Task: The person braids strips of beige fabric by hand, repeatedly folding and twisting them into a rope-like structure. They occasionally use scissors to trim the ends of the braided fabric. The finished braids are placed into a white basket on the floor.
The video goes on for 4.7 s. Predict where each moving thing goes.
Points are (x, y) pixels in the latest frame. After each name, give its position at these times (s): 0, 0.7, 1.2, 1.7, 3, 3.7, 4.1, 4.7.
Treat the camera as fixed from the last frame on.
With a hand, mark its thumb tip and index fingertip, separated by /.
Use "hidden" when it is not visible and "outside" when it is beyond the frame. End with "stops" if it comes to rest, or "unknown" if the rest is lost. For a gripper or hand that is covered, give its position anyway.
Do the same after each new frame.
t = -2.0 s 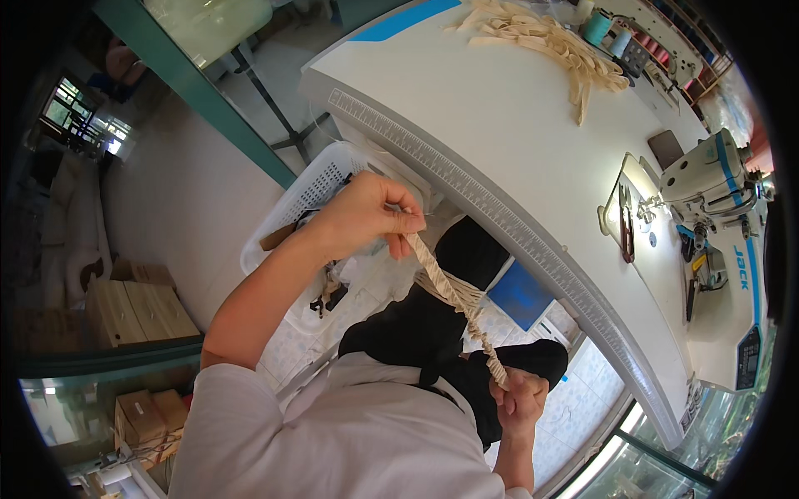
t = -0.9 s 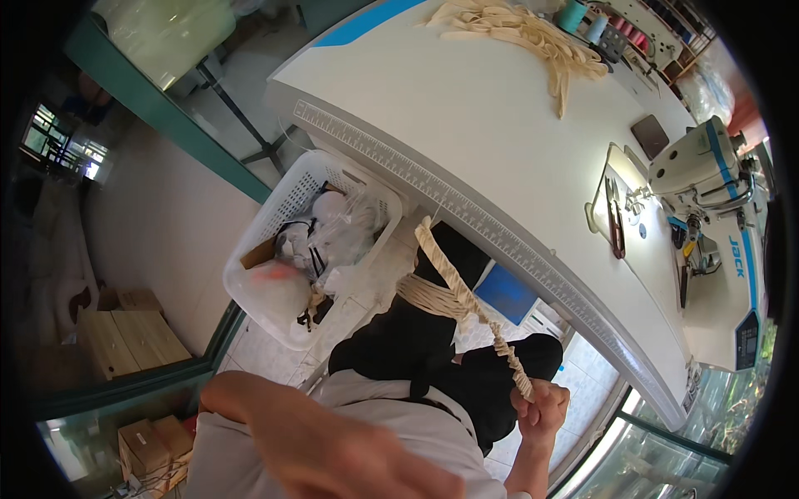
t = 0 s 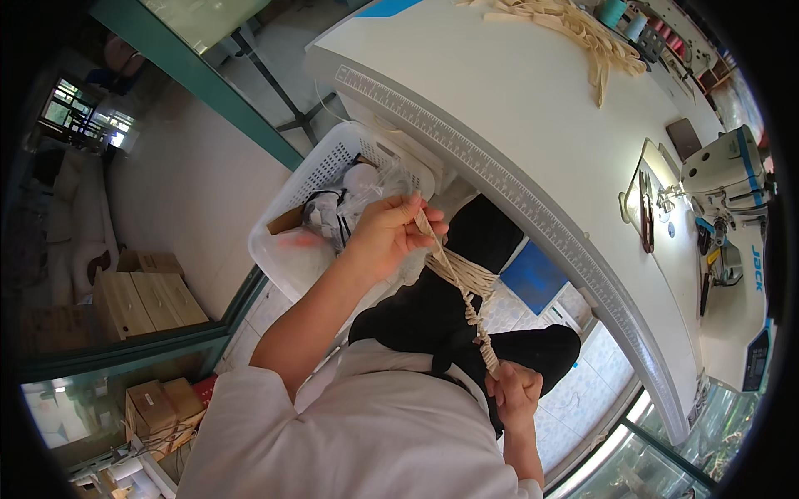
beige fabric tube: (459, 287) (461, 289) (476, 282) (449, 294) (428, 268) (460, 282) (472, 285) (552, 331)
thin metal loop turner: hidden hidden hidden hidden (499, 379) (543, 373) (534, 361) (680, 313)
left hand: (417, 197)/(426, 206) (420, 205)/(435, 215) (409, 204)/(431, 221) (401, 187)/(416, 197) (360, 168)/(367, 169) (442, 270)/(437, 276) (451, 286)/(450, 289) (540, 327)/(533, 350)
right hand: (509, 366)/(499, 398) (509, 359)/(500, 388) (521, 359)/(508, 389) (510, 386)/(498, 417) (544, 433)/(540, 458) (607, 413)/(600, 446) (567, 417)/(566, 436) (664, 353)/(658, 367)

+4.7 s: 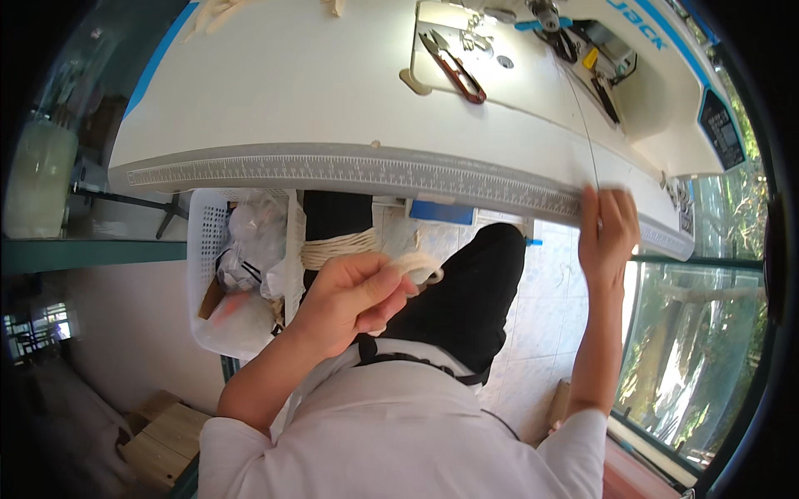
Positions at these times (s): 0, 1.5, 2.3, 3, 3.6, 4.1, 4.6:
beige fabric tube: (412, 262) (369, 304) (445, 305) (264, 262) hidden hidden hidden
beige fabric tube: hidden hidden hidden hidden hidden outside (311, 59)
thin metal loop turner: (587, 135) (570, 101) (570, 101) (570, 101) (570, 101) (587, 112) (453, 223)
left hand: (391, 269)/(407, 293) (346, 316)/(350, 329) (310, 291)/(313, 282) (175, 271)/(176, 268) (322, 2)/(309, 7) outside (329, 96)/(345, 102)
right hand: (590, 189)/(596, 206) (467, 264)/(461, 250) (459, 315)/(459, 317) (379, 270)/(365, 255) (546, 102)/(557, 92) (603, 155)/(602, 150) (500, 326)/(495, 306)

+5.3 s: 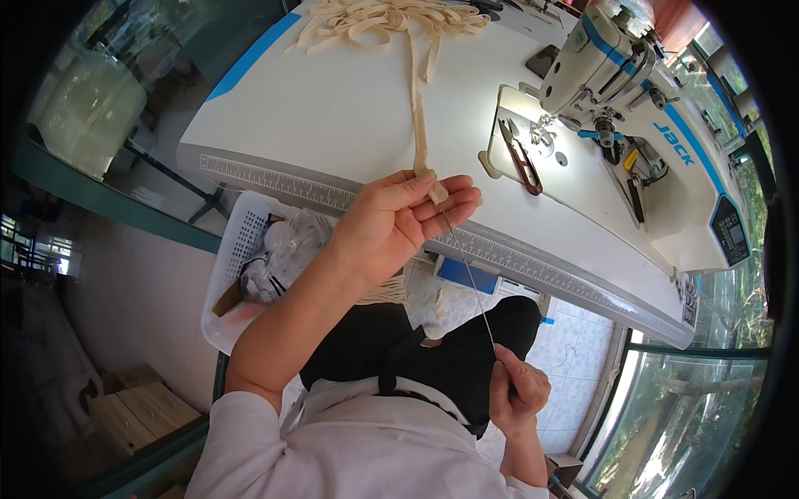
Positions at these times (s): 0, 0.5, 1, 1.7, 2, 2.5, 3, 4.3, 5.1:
beige fabric tube: (419, 131) (418, 146) (326, 249) (381, 243) (388, 264) (397, 300) (389, 284) (390, 304) (395, 312)
dark red thread snips: (521, 157) (521, 157) (521, 157) (521, 157) (521, 157) (521, 157) (521, 157) (419, 246) (304, 161)
pile of beige fabric strips: (393, 19) (393, 19) (393, 19) (393, 19) (393, 19) (358, 27) hidden hidden hidden
left hand: (429, 174)/(442, 182) (433, 187)/(449, 199) (392, 359)/(394, 357) (378, 321)/(387, 322) (384, 354)/(378, 360) (356, 107)/(354, 90) (397, 305)/(399, 307) (379, 335)/(371, 336) (383, 339)/(377, 340)
right hand: (502, 367)/(500, 346) (489, 353)/(485, 334) (397, 306)/(384, 298) (375, 359)/(367, 362) (391, 272)/(374, 272) (384, 331)/(374, 343) (383, 350)/(372, 356) (434, 253)/(427, 226) (317, 168)/(322, 149)

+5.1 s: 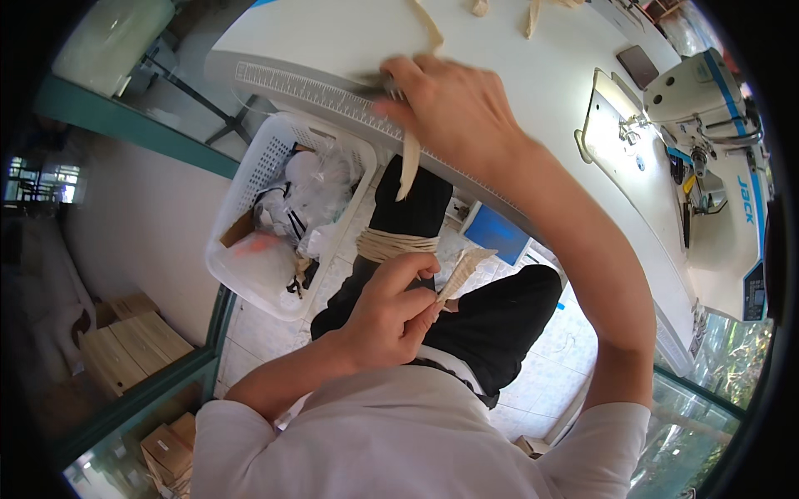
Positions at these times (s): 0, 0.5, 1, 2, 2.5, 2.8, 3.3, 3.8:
beige fabric tube: (454, 279) (401, 251) (409, 229) (423, 244) (427, 258) (430, 240) (427, 234) (426, 234)
dark red thread snips: (381, 85) (598, 58) stops
left hand: (436, 307)/(429, 307) (400, 267)/(394, 276) (411, 224)/(424, 198) (393, 181)/(408, 191) (424, 191)/(431, 189) (416, 166)/(420, 166) (403, 151)/(431, 159) (411, 142)/(432, 121)
right hand: (396, 97)/(405, 77) (465, 292)/(470, 284) (435, 300)/(427, 291) (447, 321)/(435, 316) (429, 327)/(417, 317) (444, 328)/(461, 306) (432, 323)/(442, 341) (430, 329)/(432, 352)

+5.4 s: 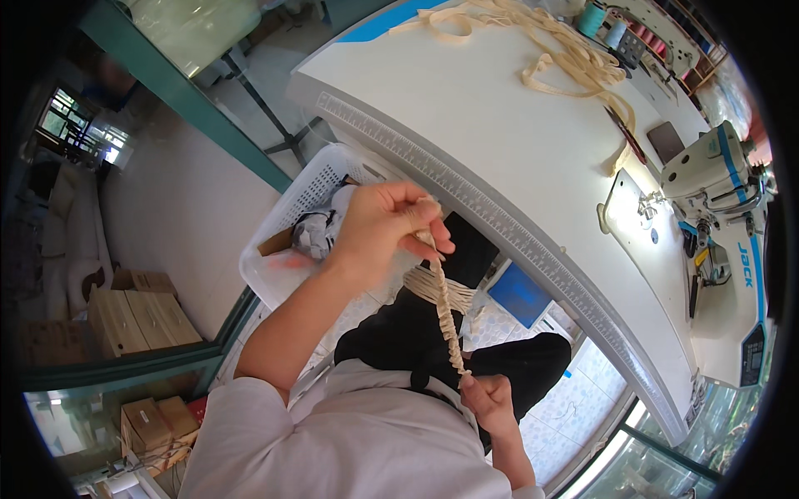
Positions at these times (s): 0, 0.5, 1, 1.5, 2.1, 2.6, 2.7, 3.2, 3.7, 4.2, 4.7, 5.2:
beige fabric tube: (442, 293) (479, 281) (469, 288) (443, 284) (431, 282) (425, 285) (407, 286) (407, 282) (418, 282) (425, 290) (418, 315) (456, 338)
thin metal loop turner: hidden hidden hidden hidden hidden hidden hidden hidden hidden hidden (494, 402) (534, 398)
left hand: (433, 204)/(438, 215) (443, 429)/(455, 420) (451, 209)/(469, 212) (418, 196)/(431, 207) (384, 183)/(398, 196) (394, 206)/(411, 220) (367, 185)/(384, 197) (366, 197)/(377, 204) (377, 197)/(387, 206) (381, 209)/(390, 214) (321, 184)/(326, 190) (433, 311)/(432, 315)
right hand: (469, 379)/(475, 409) (507, 383)/(504, 413) (500, 388)/(502, 417) (473, 382)/(477, 410) (470, 383)/(472, 414) (471, 383)/(473, 412) (471, 388)/(473, 417) (468, 381)/(475, 412) (479, 377)/(491, 406) (489, 393)/(497, 419) (516, 437)/(532, 458) (579, 426)/(590, 451)

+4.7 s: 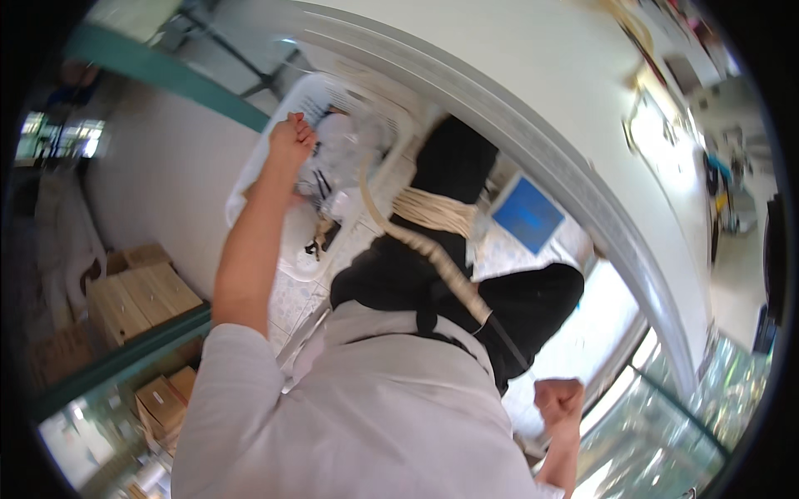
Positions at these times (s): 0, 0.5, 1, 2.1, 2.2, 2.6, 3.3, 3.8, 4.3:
beige fabric tube: (418, 245) (463, 270) (421, 258) (490, 293) (491, 289) (462, 312) (419, 256) (436, 281) (567, 305)
thin metal loop turner: (508, 343) (551, 339) hidden (655, 164) stops
left hand: (298, 114)/(304, 119) (434, 239)/(434, 244) (386, 260)/(385, 261) (465, 302)/(451, 325) (462, 294)/(444, 320) (437, 307)/(410, 323) (368, 231)/(364, 231) (432, 281)/(441, 275) (297, 194)/(294, 188)
right hand: (532, 382)/(549, 406) (599, 373)/(609, 400) (565, 368)/(578, 390) (543, 247)/(532, 263) (553, 249)/(542, 263) (595, 294)/(585, 293) (458, 281)/(461, 262) (442, 294)/(446, 287) (560, 327)/(556, 324)

